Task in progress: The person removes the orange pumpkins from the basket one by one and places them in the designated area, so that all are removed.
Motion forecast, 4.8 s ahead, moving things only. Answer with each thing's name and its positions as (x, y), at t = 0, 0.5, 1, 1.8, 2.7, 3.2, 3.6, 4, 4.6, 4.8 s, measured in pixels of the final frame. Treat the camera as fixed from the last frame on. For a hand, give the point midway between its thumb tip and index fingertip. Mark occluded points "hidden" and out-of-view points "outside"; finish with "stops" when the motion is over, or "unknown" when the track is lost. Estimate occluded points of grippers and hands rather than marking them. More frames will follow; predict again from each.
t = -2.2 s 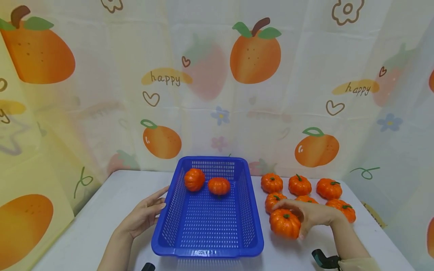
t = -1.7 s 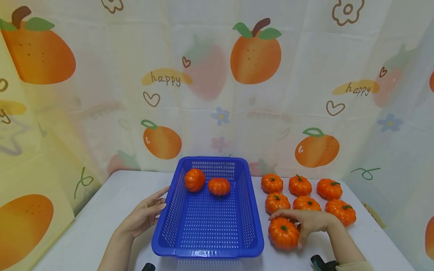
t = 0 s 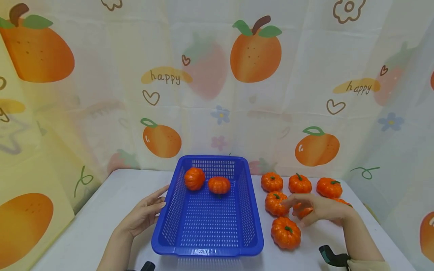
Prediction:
small orange pumpkin: (219, 185) (219, 185) (219, 185) (219, 185) (219, 185) (219, 188) (220, 190) (219, 178) (219, 156) (224, 148)
right hand: (287, 213) (264, 180) (238, 150) (212, 155) (215, 179) (216, 182) (217, 189) (211, 174) (216, 152) (220, 144)

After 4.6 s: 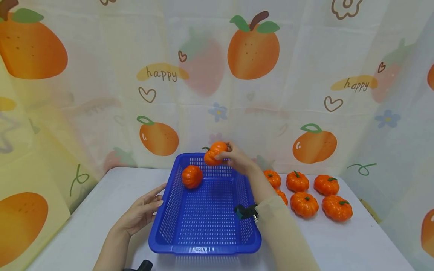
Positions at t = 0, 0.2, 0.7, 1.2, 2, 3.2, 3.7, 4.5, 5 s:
small orange pumpkin: (216, 154) (221, 146) (235, 133) (263, 137) (306, 166) (317, 230) (316, 233) stops
right hand: (214, 150) (218, 142) (233, 130) (263, 135) (303, 165) (315, 225) (314, 228) (317, 226) (320, 221)

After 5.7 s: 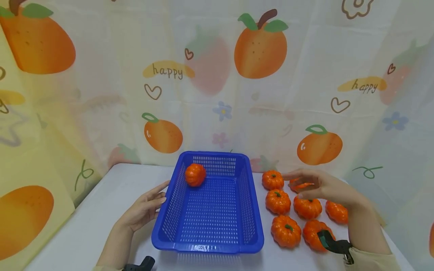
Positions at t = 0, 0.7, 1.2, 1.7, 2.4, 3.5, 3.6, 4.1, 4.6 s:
small orange pumpkin: (195, 175) (195, 175) (195, 175) (195, 175) (200, 175) (222, 121) (232, 119) (282, 120) hidden
right hand: (285, 185) (212, 150) (193, 156) (189, 168) (194, 169) (222, 115) (231, 112) (282, 113) unknown

